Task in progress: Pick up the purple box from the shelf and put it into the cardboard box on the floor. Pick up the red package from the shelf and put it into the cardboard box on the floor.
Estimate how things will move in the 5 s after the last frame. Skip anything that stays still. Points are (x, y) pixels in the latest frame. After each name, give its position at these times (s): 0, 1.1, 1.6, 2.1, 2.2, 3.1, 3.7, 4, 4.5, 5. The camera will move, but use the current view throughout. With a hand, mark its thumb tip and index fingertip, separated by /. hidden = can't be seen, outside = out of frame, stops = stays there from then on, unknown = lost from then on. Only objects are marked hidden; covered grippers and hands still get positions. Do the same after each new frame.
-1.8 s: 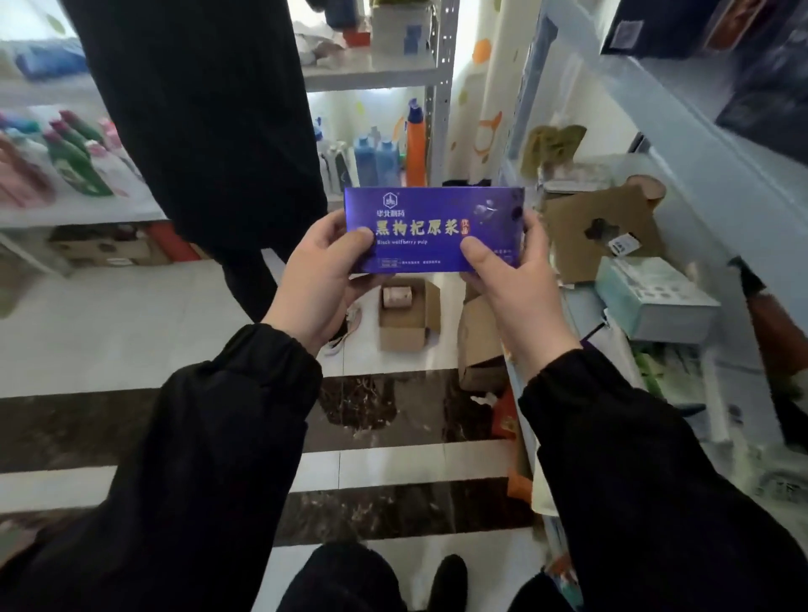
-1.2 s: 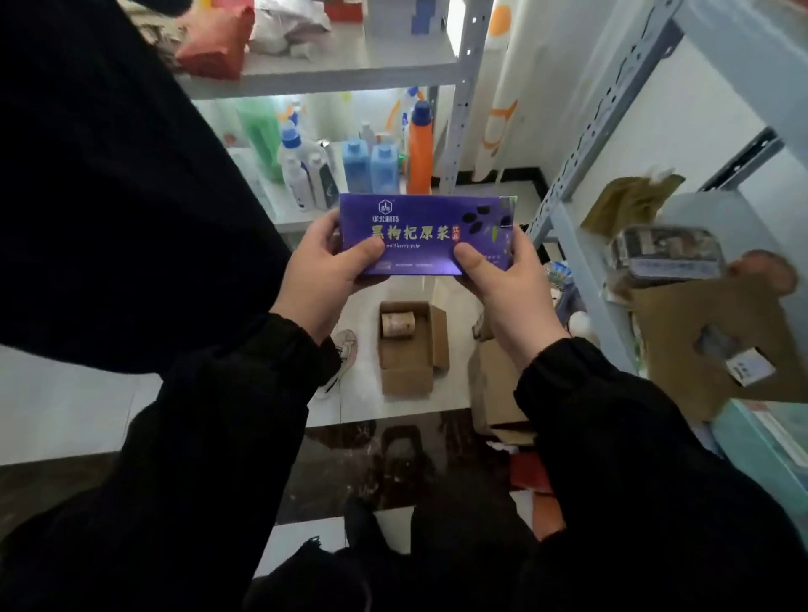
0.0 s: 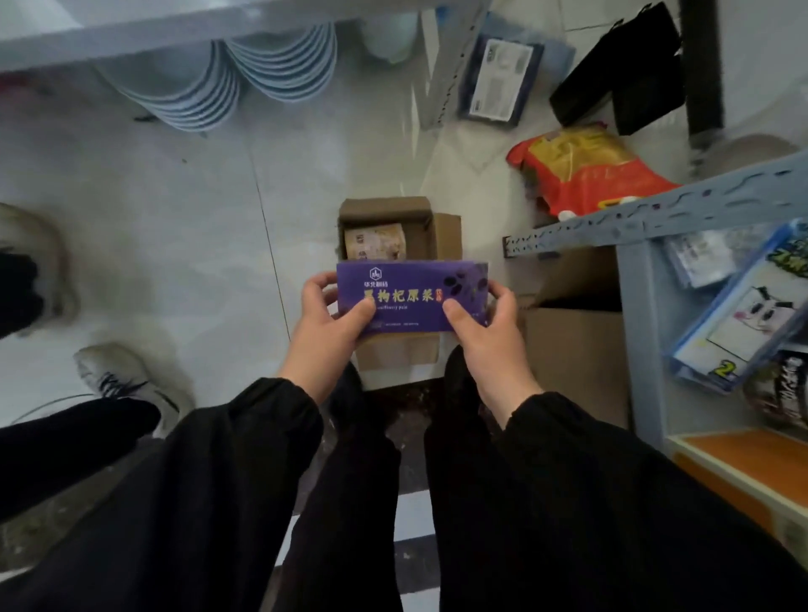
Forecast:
purple goji juice box: (412, 297) (391, 283) (395, 277) stops
left hand: (369, 295)/(342, 276) (399, 329)/(379, 312) (391, 323)/(374, 297) (380, 298)/(370, 258) (371, 299)/(358, 254) unknown
right hand: (446, 300)/(479, 283) (406, 326)/(407, 299) (405, 324)/(408, 290) (387, 310)/(394, 267) (382, 317)/(390, 265) unknown

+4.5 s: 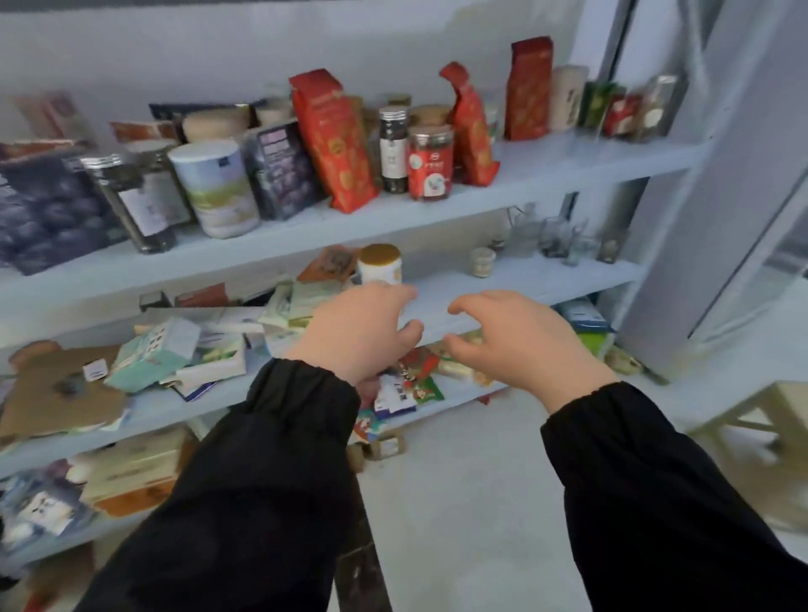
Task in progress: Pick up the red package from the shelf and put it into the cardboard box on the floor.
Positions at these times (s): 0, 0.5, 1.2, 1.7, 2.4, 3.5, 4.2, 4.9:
red walnut snack bag: (471, 129) (471, 129) (471, 129) (469, 121) (514, 100) (522, 99) (532, 102) (535, 99)
left hand: (421, 314)/(420, 280) (510, 204)/(500, 195) (544, 165)/(532, 165) (499, 162)/(486, 151) (549, 121)/(520, 113) (539, 113)/(522, 114) (536, 106)/(537, 118) (554, 118)/(538, 112)
right hand: (442, 333)/(446, 304) (537, 208)/(531, 195) (557, 154)/(546, 147) (521, 161)/(503, 160) (547, 102)/(526, 114) (554, 94)/(539, 104) (558, 116)/(543, 102) (562, 99)/(548, 93)

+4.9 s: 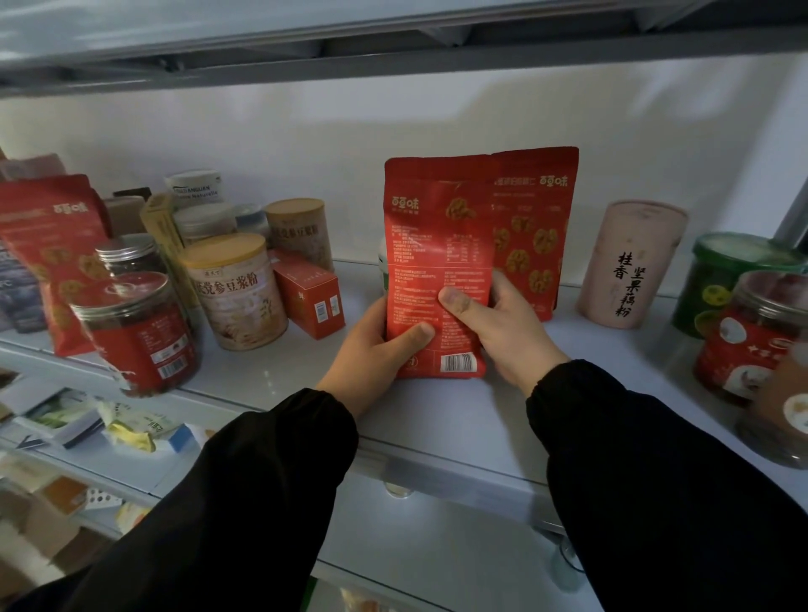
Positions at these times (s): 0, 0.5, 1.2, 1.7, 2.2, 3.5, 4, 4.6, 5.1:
red walnut snack bag: (438, 268) (425, 254) (432, 259) (348, 274) outside outside outside outside outside
left hand: (433, 321)/(425, 295) (385, 297)/(381, 280) (395, 297)/(400, 282) (318, 330)/(313, 308) outside outside outside outside outside
right hand: (441, 292)/(447, 267) (451, 305)/(442, 260) (428, 313)/(435, 271) (359, 330)/(357, 292) outside outside outside outside outside

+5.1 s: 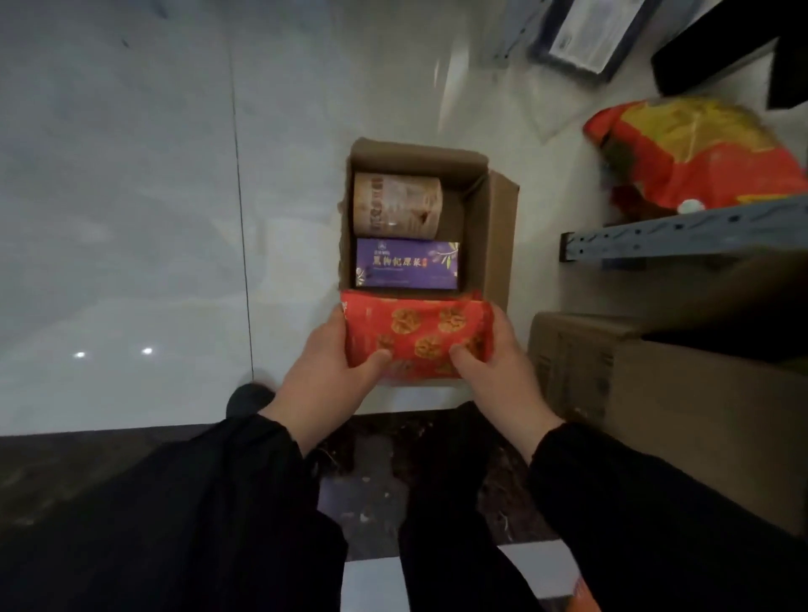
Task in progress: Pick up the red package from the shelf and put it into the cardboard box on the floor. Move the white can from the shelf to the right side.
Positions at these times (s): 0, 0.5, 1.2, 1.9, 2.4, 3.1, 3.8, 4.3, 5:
red walnut snack bag: (417, 336) (409, 305) (405, 305) (404, 299) (407, 315) (407, 315) (407, 315) hidden hidden
left hand: (390, 345)/(373, 306) (394, 350)/(371, 287) (387, 348)/(392, 304) (387, 335)/(392, 286) (358, 281)/(344, 180) unknown
right hand: (454, 338)/(471, 292) (431, 334)/(434, 291) (422, 381)/(425, 323) (410, 353)/(421, 296) (404, 323)/(420, 203) unknown

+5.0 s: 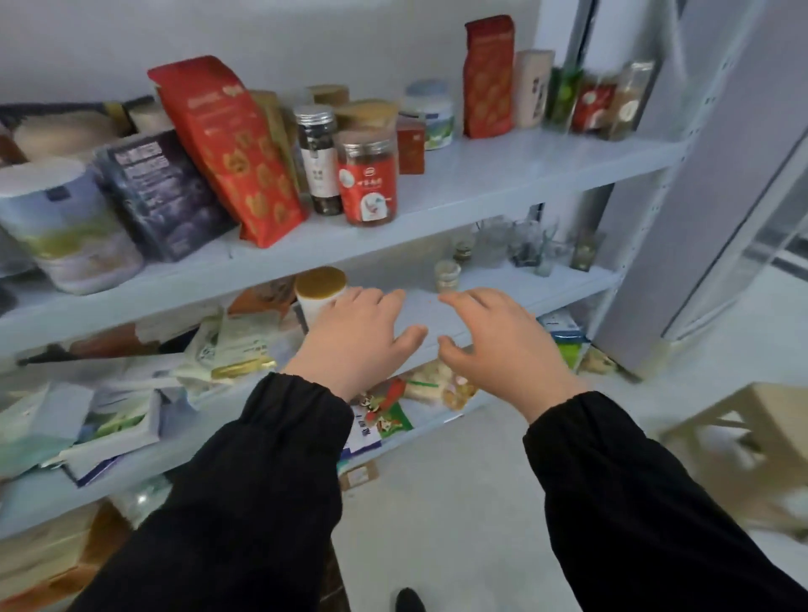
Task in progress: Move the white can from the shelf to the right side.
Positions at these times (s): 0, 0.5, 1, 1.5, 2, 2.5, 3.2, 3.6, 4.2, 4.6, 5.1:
white can with blue lid: (428, 115) (428, 115) (428, 115) (428, 115) (435, 117) (466, 127) (475, 126) (479, 117) (468, 102) (469, 105) (473, 95)
left hand: (419, 322)/(400, 287) (515, 190)/(503, 177) (487, 176)/(463, 174) (475, 167)/(461, 165) (450, 81)/(423, 86) (482, 101)/(468, 90) (481, 92)/(457, 90) (466, 83)/(446, 86) (447, 85)/(468, 89) (443, 99)/(456, 103) (464, 81)/(472, 89)
right hand: (444, 336)/(444, 295) (551, 214)/(546, 203) (499, 176)/(479, 166) (484, 157)/(465, 155) (489, 136)/(489, 144) (513, 86)/(510, 91) (510, 92)/(477, 111) (521, 95)/(473, 113) (499, 83)/(474, 95) (509, 86)/(480, 89) (506, 76)/(478, 89)

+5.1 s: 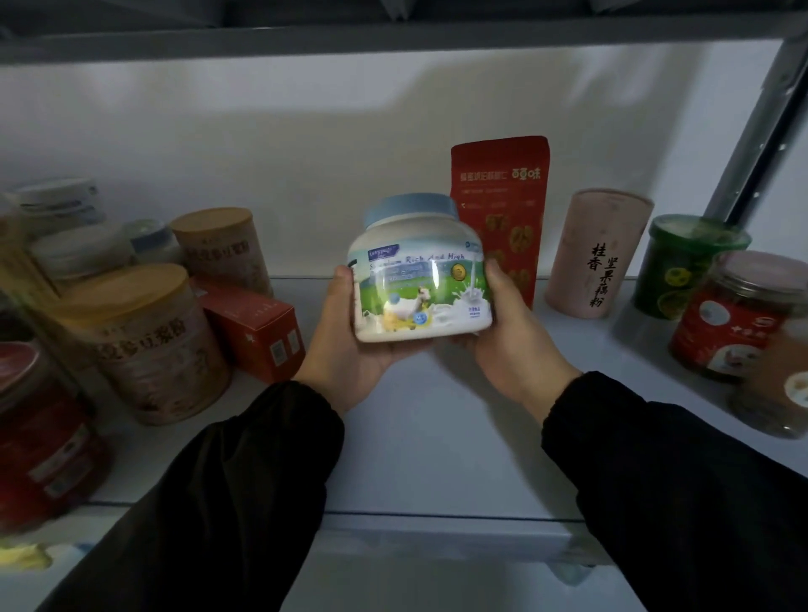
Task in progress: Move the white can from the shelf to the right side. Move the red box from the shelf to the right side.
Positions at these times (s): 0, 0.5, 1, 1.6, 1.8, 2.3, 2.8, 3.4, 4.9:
white can with blue lid: (419, 270) (426, 281) (439, 289) (441, 296) (442, 297) (472, 348) (529, 333) (649, 313) (634, 322)
small red box: (251, 328) (251, 328) (251, 328) (251, 328) (251, 328) (251, 328) (251, 328) (251, 328) (332, 337)
left hand: (350, 263)/(409, 263) (367, 266)/(410, 273) (373, 278)/(413, 276) (390, 268)/(394, 278) (377, 273)/(404, 283) (462, 358)/(431, 312) (465, 397)/(450, 339) (465, 394)/(442, 340) (312, 351)/(306, 339)
right hand: (473, 256)/(434, 261) (465, 275)/(422, 273) (493, 272)/(442, 271) (490, 276)/(442, 274) (502, 261)/(450, 283) (486, 328)/(485, 287) (517, 328)/(506, 288) (583, 325)/(582, 298) (441, 362)/(433, 366)

